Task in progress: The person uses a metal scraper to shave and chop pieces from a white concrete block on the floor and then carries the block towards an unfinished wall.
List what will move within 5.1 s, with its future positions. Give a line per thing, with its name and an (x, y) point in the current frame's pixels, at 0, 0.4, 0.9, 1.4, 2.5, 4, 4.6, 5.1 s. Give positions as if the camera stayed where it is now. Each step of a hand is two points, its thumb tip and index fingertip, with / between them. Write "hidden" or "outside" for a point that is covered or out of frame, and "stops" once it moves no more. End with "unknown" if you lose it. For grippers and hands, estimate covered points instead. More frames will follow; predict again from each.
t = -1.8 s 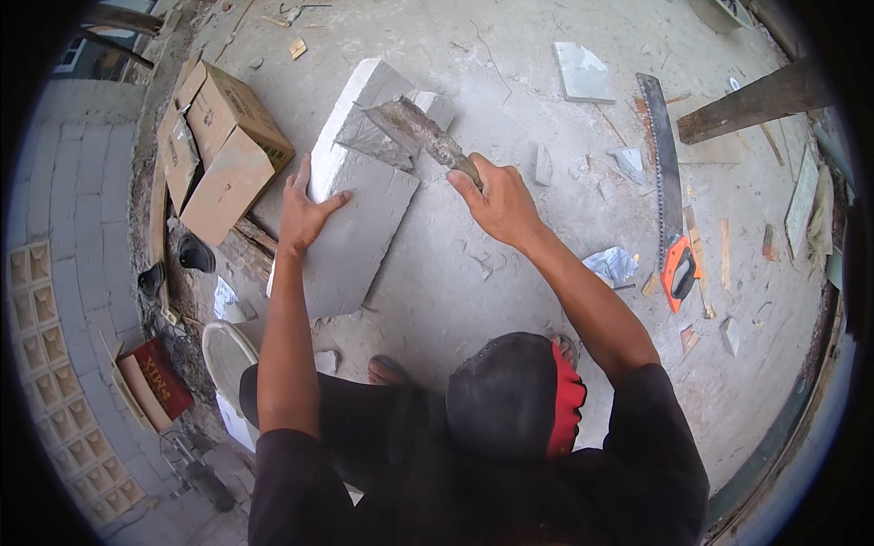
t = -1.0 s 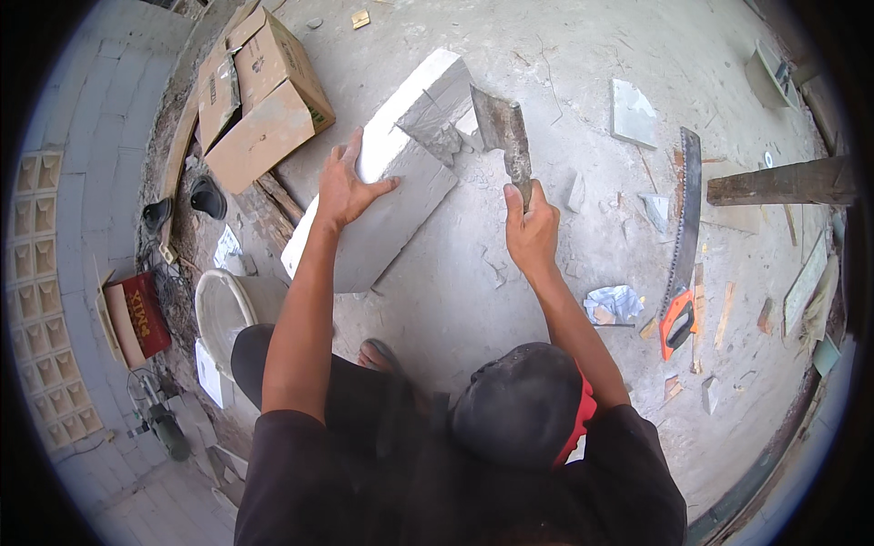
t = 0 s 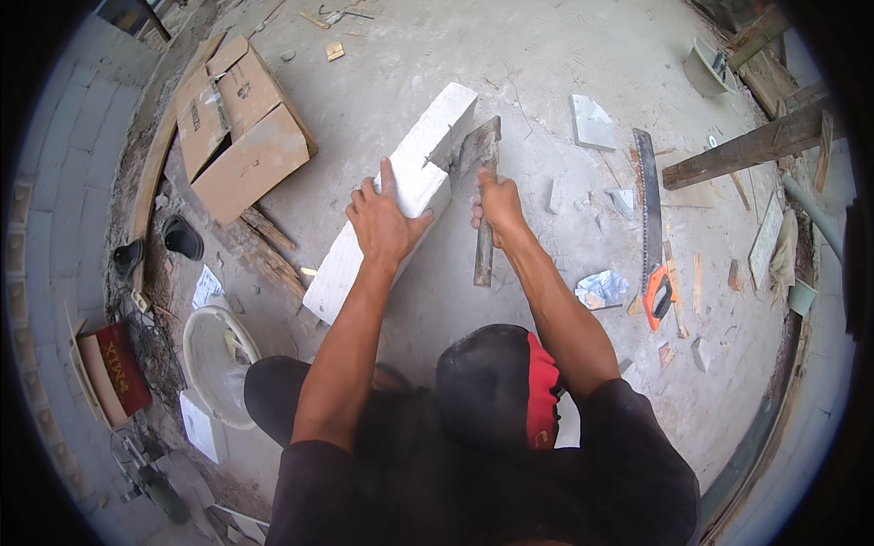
metal hatchet-like scraper: (485, 177) (483, 170) (497, 155) (484, 164) (492, 174) (481, 187) (479, 203) (464, 204)
right hand: (485, 168)/(481, 185) (485, 156)/(476, 172) (489, 152)/(478, 165) (487, 148)/(480, 164) (486, 166)/(481, 182) (481, 181)/(477, 200) (481, 220)/(480, 238) (474, 217)/(479, 233)

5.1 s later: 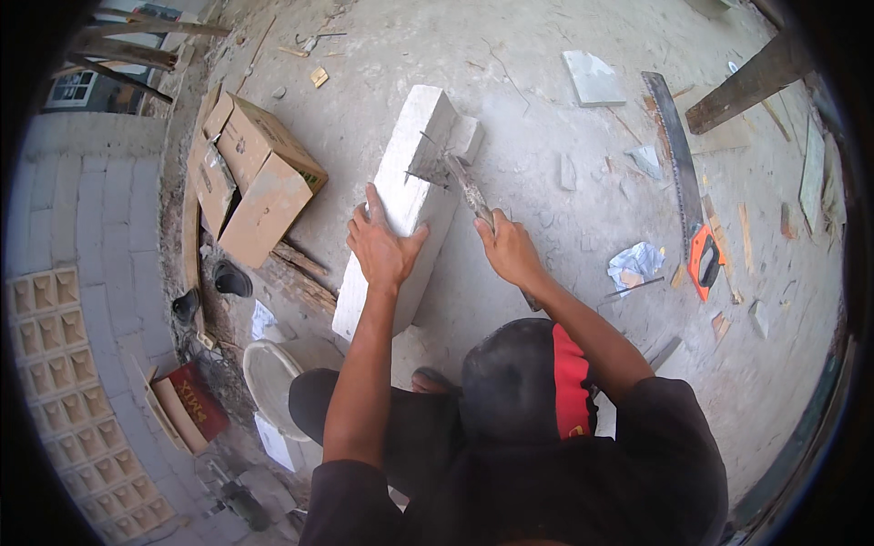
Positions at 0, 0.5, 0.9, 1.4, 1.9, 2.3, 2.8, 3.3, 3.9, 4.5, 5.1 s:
white notched concrete block: (400, 212) (404, 212) (403, 211) (402, 210) (406, 205) (401, 212) (391, 209) (400, 210) (431, 259) outside hidden
metal hatchet-like scraper: (474, 199) (483, 192) (472, 190) (483, 185) (473, 193) (468, 190) (558, 221) (558, 213) stops
right hand: (481, 214)/(494, 226) (494, 199)/(512, 219) (488, 202)/(507, 218) (499, 203)/(518, 218) (488, 205)/(510, 213) (486, 204)/(505, 203) (614, 265)/(619, 243) (504, 405)/(505, 350) (555, 424)/(577, 368) outside unknown

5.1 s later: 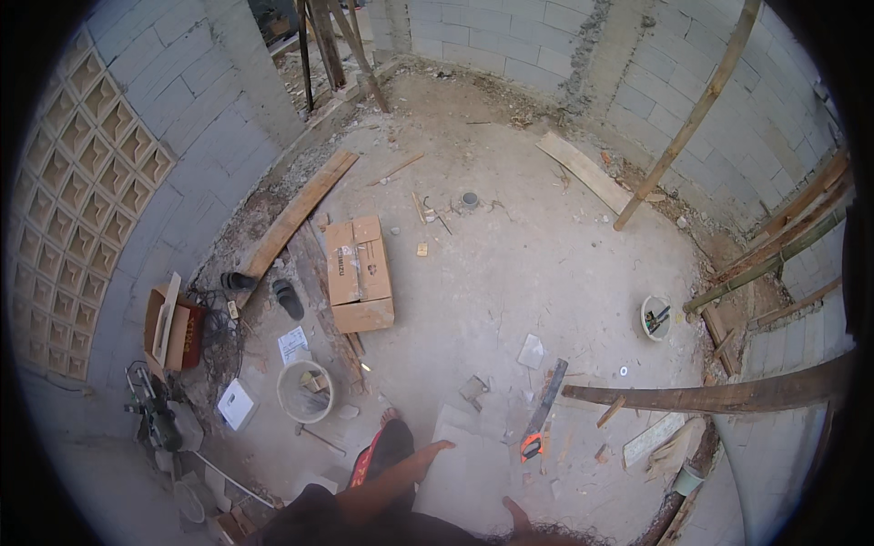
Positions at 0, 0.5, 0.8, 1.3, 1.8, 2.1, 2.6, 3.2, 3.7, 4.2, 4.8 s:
white notched concrete block: (468, 471) (452, 373) (455, 284) (494, 203) (499, 140) (502, 92) (454, 33) (427, 6) outside outside outside
left hand: (458, 447)/(465, 461) (435, 348)/(446, 355) (431, 255)/(445, 276) (467, 184)/(474, 203) (482, 129)/(490, 143) (489, 80)/(497, 93) (442, 35)/(447, 43) (416, 6)/(419, 13) outside/(382, 2) outside outside
right hand: (499, 489)/(492, 482) (486, 377)/(477, 378) (501, 319)/(496, 318) (535, 198)/(524, 215) (531, 129)/(520, 144) (529, 92)/(521, 104) (481, 35)/(476, 41) (452, 8)/(450, 13) outside outside outside

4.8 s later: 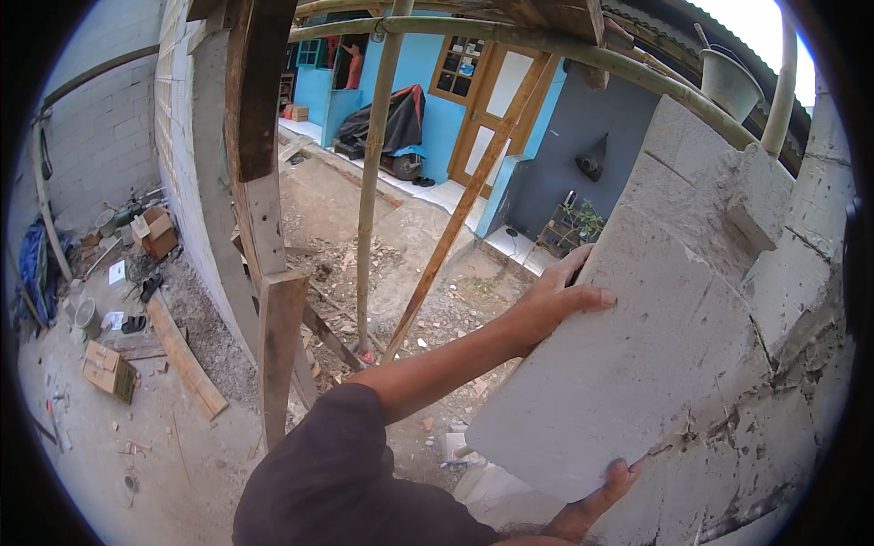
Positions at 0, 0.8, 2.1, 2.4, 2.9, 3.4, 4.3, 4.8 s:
white notched concrete block: (642, 314) (699, 260) (679, 21) hidden hidden hidden hidden hidden
left hand: (607, 292)/(602, 251) (601, 276)/(599, 253) (457, 407)/(444, 394) (381, 495)/(362, 473) (296, 521)/(288, 522) outside outside outside
right hand: (618, 459)/(632, 417) (700, 389)/(713, 356) (754, 112)/(758, 115) (463, 346)/(484, 316) outside/(424, 538) (360, 493)/(363, 489) (190, 530)/(188, 519) (157, 521)/(161, 514)

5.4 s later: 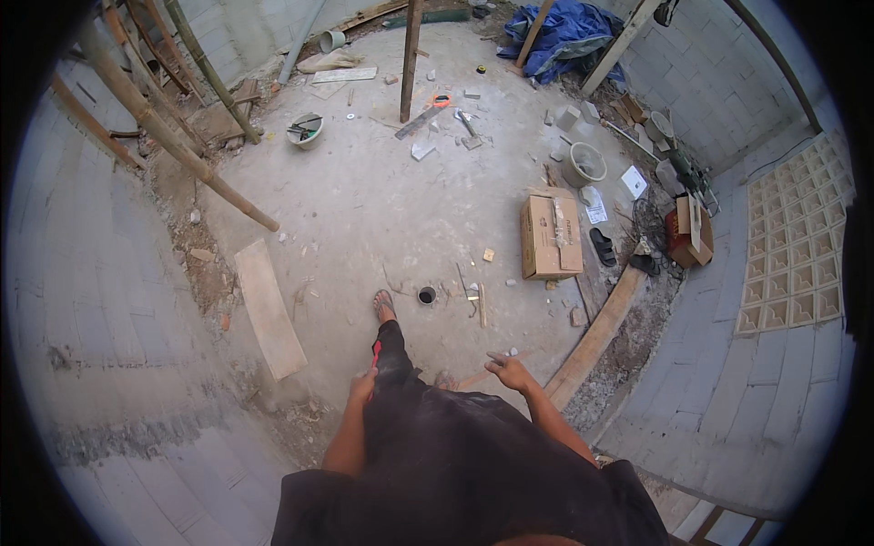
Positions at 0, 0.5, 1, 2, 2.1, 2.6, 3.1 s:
left hand: (376, 368)/(373, 372) (329, 273)/(322, 282) (415, 199)/(406, 205) (488, 80)/(482, 84) (516, 76)/(510, 80) (493, 137)/(486, 142) (481, 139)/(478, 146)
right hand: (485, 365)/(489, 353) (475, 342)/(469, 352) (501, 186)/(494, 205) (480, 215)/(478, 224) (461, 210)/(457, 218) (459, 207)/(455, 221) (392, 227)/(380, 240)

